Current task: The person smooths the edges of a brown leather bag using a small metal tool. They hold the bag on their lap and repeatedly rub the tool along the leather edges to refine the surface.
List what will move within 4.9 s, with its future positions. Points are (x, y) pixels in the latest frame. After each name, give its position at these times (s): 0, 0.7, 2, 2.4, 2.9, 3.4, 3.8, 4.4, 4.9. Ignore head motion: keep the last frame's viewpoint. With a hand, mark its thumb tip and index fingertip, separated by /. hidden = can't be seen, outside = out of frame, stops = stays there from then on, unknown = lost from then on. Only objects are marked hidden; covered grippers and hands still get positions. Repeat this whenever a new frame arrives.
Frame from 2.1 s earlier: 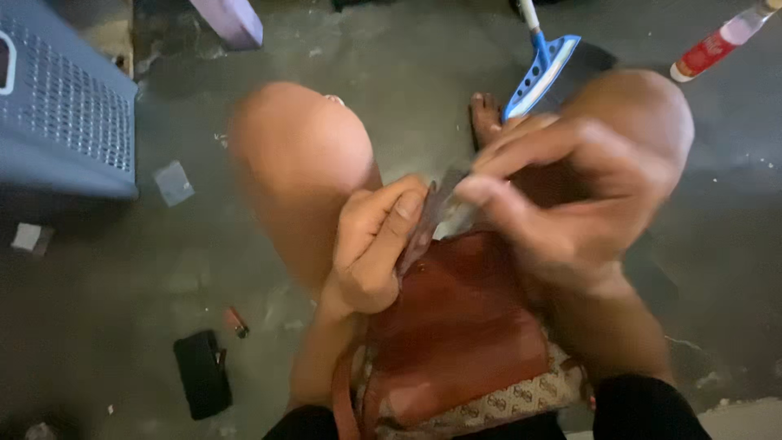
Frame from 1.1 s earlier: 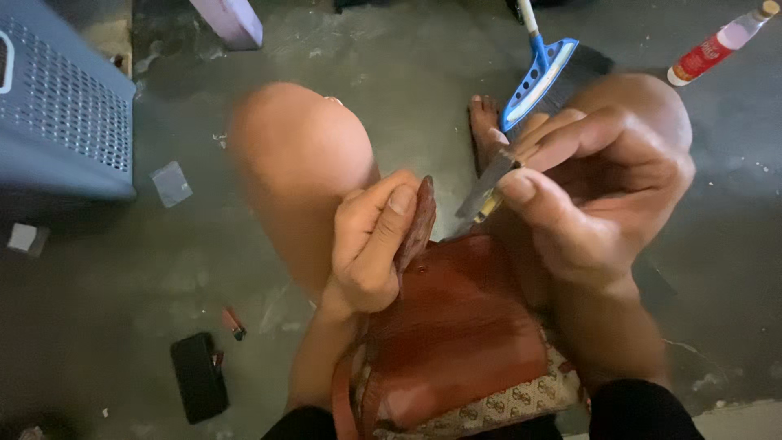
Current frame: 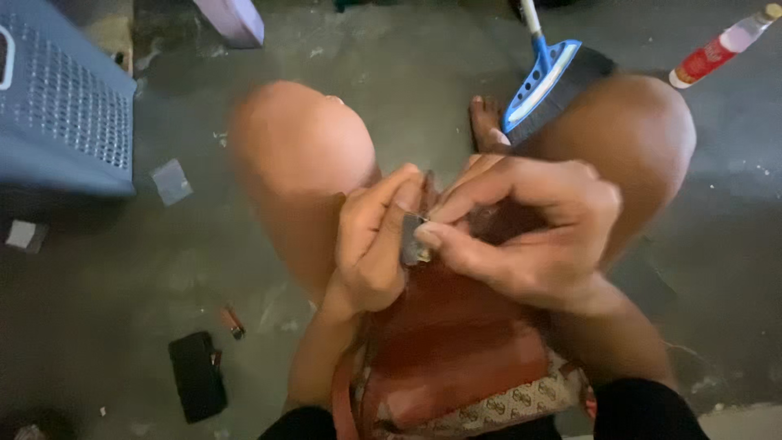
small metal blade tool: (415, 241) (435, 220) (440, 205) (520, 174) (424, 232) (432, 190) (432, 184) (409, 212) (425, 180)
left hand: (413, 183)/(402, 226) (411, 190)/(410, 233) (417, 191)/(409, 226) (402, 201)/(397, 260) (399, 192)/(381, 245) (394, 193)/(397, 265) (391, 192)/(396, 261) (390, 188)/(391, 255) (386, 188)/(393, 260)
right hand: (442, 193)/(462, 194) (471, 191)/(483, 184) (451, 183)/(475, 181) (554, 151)/(569, 159) (437, 216)/(457, 205) (442, 178)/(465, 183) (437, 176)/(457, 183) (430, 189)/(450, 189) (434, 176)/(455, 180)

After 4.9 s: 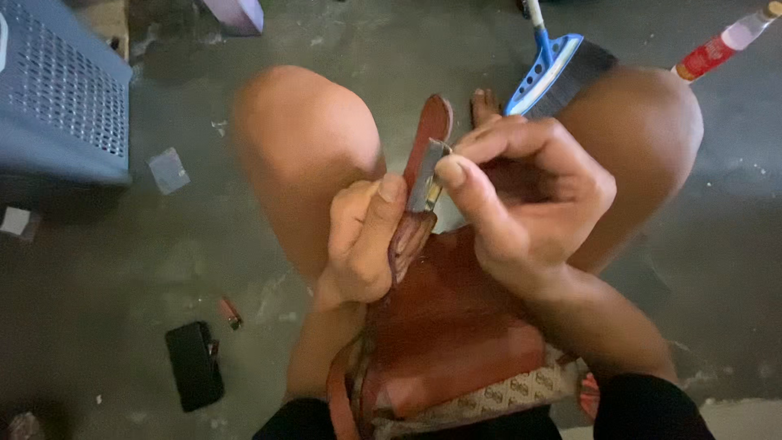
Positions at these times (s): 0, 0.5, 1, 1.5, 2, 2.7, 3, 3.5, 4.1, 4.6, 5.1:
small metal blade tool: (430, 177) (409, 221) (523, 143) (457, 179) (433, 227) (455, 202) (425, 244) (428, 239) (522, 199) (431, 236) (446, 211)
left hand: (392, 185)/(397, 257) (393, 191)/(399, 264) (399, 194)/(399, 262) (399, 188)/(401, 255) (398, 196)/(390, 243) (413, 203)/(394, 254) (412, 204)/(391, 255) (416, 206)/(394, 251) (415, 208)/(393, 259) (415, 207)/(404, 257) (411, 202)/(390, 249)
right hand: (439, 173)/(460, 178) (437, 178)/(460, 185) (561, 133)/(578, 136) (476, 169)/(467, 161) (426, 247)/(447, 202) (464, 197)/(485, 198) (436, 221)/(463, 229) (441, 225)/(472, 216) (538, 176)/(565, 177) (447, 217)/(475, 209) (447, 211)/(470, 205)

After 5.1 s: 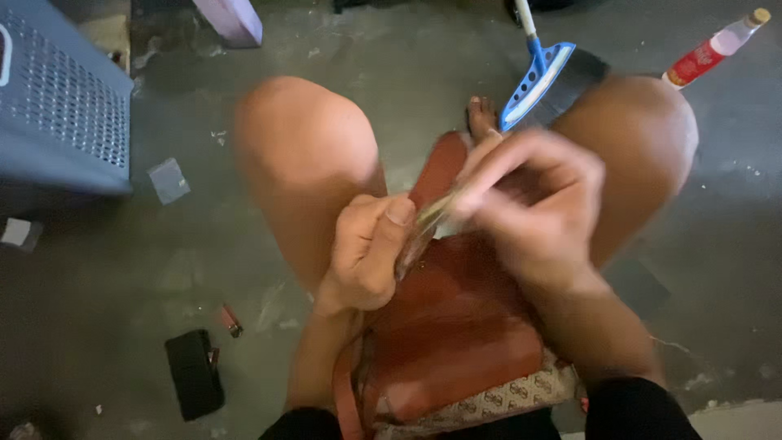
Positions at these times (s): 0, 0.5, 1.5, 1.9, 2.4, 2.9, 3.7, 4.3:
small metal blade tool: (439, 210) (508, 159) (450, 198) (424, 219) (452, 195) (434, 213) (424, 220) (401, 249)
left hand: (404, 202)/(385, 249) (403, 203)/(399, 258) (400, 208)/(382, 274) (396, 205)/(389, 265) (399, 204)/(388, 266) (405, 199)/(393, 259) (396, 202)/(390, 266) (399, 201)/(399, 262)
right hand: (440, 210)/(463, 204) (517, 150)/(534, 162) (438, 203)/(465, 204) (432, 217)/(457, 206) (441, 202)/(465, 202) (451, 201)/(481, 193) (418, 225)/(441, 222) (415, 232)/(440, 226)

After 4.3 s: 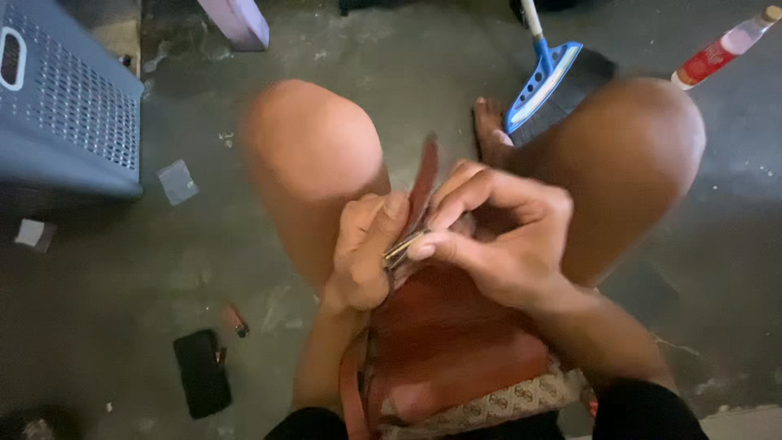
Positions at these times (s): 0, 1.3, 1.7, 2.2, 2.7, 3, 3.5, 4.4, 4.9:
small metal blade tool: (406, 248) (470, 150) (427, 192) (418, 222) (404, 240) (444, 176) (482, 159) (432, 200) (409, 226)
left hand: (404, 200)/(404, 260) (413, 209)/(414, 257) (388, 205)/(406, 241) (398, 203)/(407, 244) (396, 202)/(403, 242) (399, 200)/(407, 243) (394, 205)/(405, 250) (400, 201)/(411, 241) (395, 195)/(419, 227)
right hand: (420, 231)/(446, 225) (497, 144)/(507, 135) (442, 183)/(458, 173) (445, 186)/(466, 182) (427, 204)/(444, 202) (441, 176)/(460, 185) (486, 161)/(505, 169) (443, 187)/(464, 184) (433, 187)/(457, 193)

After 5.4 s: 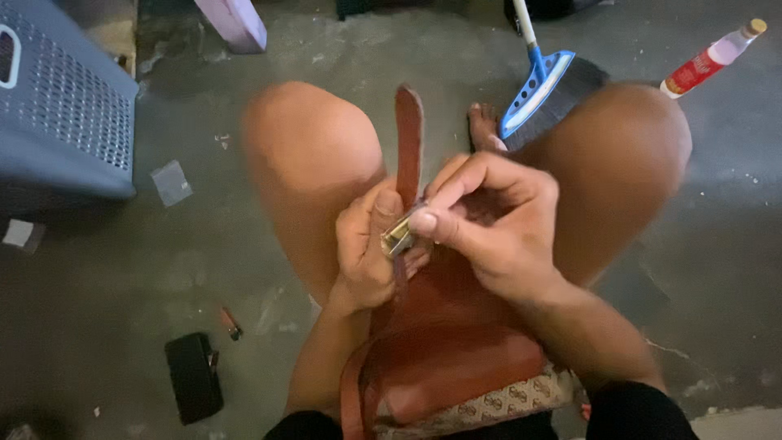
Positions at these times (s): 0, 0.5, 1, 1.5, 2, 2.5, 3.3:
small metal blade tool: (402, 231) (427, 208) (429, 218) (408, 243) (523, 165) (510, 178) (512, 183)
left hand: (397, 196)/(417, 226) (399, 191)/(424, 229) (405, 189)/(410, 232) (406, 190)/(420, 232) (405, 197)/(410, 241) (421, 224)/(425, 233) (421, 221)/(412, 231)
right hand: (425, 201)/(444, 205) (427, 197)/(443, 206) (446, 192)/(472, 195) (435, 196)/(457, 211) (570, 154)/(576, 153) (550, 169)/(553, 163) (550, 173)/(555, 174)

